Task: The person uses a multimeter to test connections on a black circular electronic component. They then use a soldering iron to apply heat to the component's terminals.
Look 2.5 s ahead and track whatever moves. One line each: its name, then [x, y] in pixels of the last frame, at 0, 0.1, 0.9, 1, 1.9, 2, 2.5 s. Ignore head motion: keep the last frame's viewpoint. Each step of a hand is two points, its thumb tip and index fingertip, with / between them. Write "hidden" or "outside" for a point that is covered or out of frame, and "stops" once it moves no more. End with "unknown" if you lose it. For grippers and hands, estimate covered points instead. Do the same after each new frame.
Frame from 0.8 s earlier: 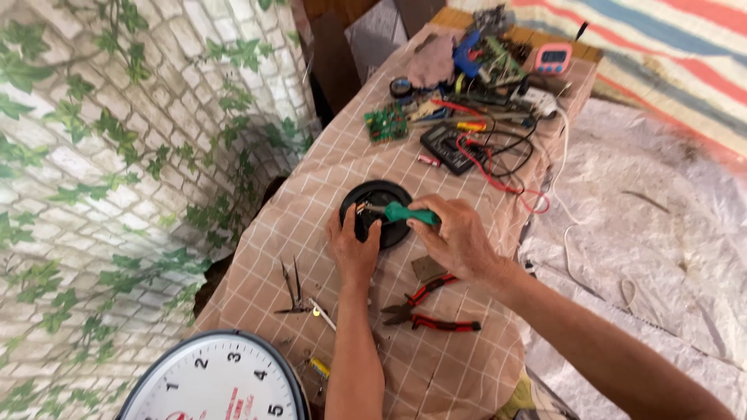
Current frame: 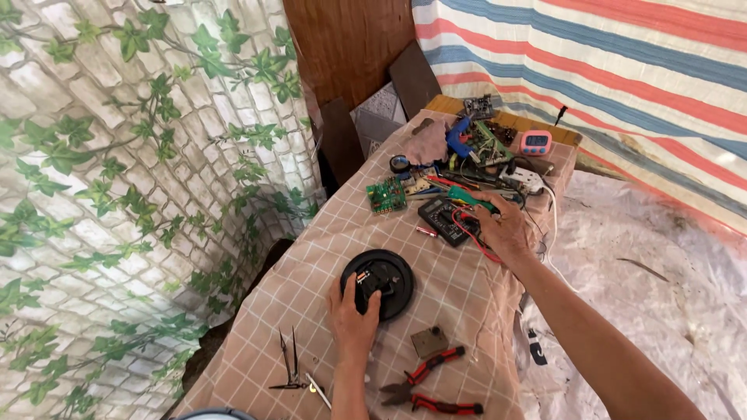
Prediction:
green-handled soldering iron: [463, 196] [460, 189] [457, 178] stops
right hand: [478, 205]/[471, 199] [478, 203]/[471, 190] [477, 189]/[468, 177] [478, 189]/[469, 176] [441, 304]/[430, 289] [441, 308]/[431, 293] [436, 311]/[431, 301]

